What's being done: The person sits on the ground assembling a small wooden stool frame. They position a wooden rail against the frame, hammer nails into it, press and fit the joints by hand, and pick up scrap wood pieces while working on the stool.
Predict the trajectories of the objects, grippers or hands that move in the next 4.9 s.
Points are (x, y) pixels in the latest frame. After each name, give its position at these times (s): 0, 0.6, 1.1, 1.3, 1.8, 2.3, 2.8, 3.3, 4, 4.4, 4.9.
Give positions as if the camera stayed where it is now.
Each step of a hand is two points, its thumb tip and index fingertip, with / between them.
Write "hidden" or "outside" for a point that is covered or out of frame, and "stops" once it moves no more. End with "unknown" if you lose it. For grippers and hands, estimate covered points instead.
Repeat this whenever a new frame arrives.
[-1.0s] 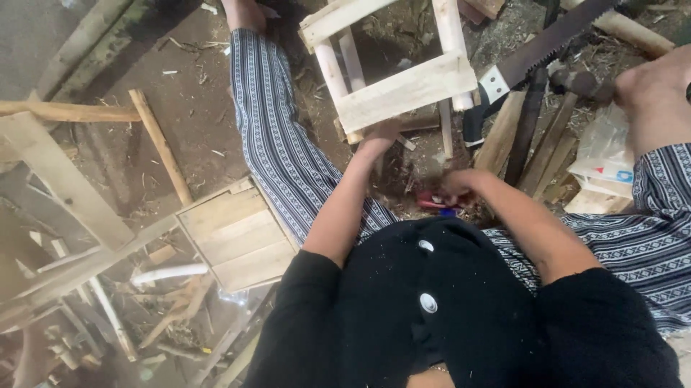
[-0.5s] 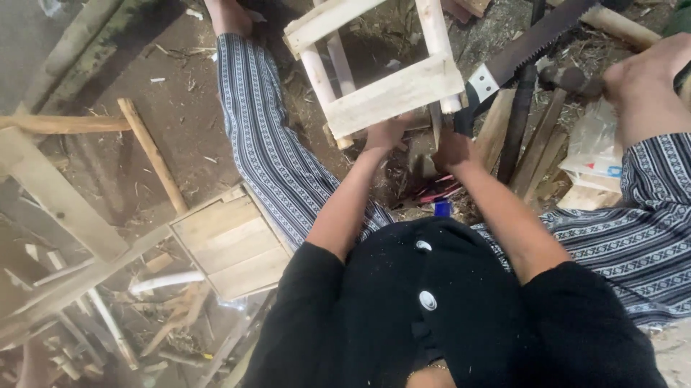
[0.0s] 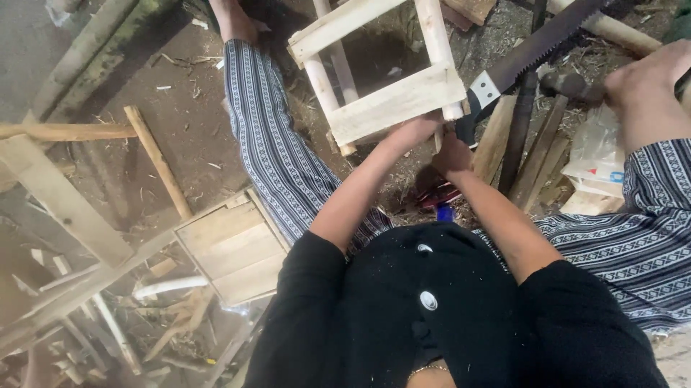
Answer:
thin wooden slat: (438, 140) (446, 142) (490, 178) (488, 178) (481, 180) (472, 182) stops
left hand: (419, 120)/(429, 113) (431, 111)/(438, 108) (418, 120)/(418, 117) (421, 124)/(416, 120) (423, 118)/(422, 109) (424, 107)/(425, 92) (414, 99)/(410, 95) (427, 116)/(432, 112) (426, 117)/(419, 118) (431, 118)/(433, 116) (446, 100)/(436, 106)
right hand: (435, 153)/(446, 144) (463, 177)/(462, 172) (429, 153)/(433, 155) (421, 144)/(430, 149) (434, 156)/(445, 156) (433, 189)/(441, 187) (420, 172)/(439, 147) (467, 85)/(466, 79) (455, 64)/(453, 62) (457, 65)/(457, 64) (454, 79)/(460, 60)

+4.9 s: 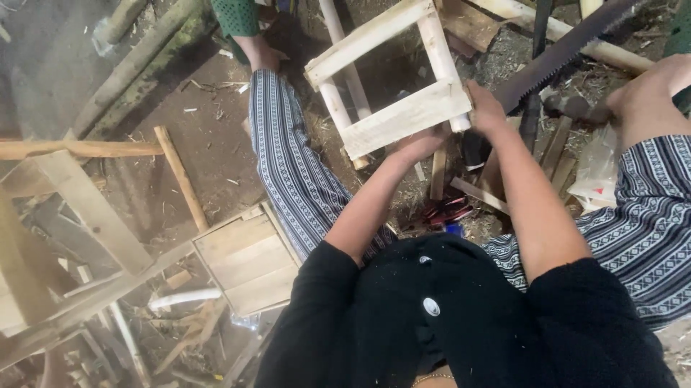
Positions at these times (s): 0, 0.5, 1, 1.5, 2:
small wooden stool frame: (388, 82) (381, 78) (376, 75) stops
left hand: (456, 116)/(446, 123) (448, 121)/(447, 113) (438, 157)/(430, 157) (436, 98)/(437, 88) (443, 94)/(442, 84)
right hand: (463, 98)/(468, 81) (457, 97)/(454, 77) (449, 96)/(452, 72) stops

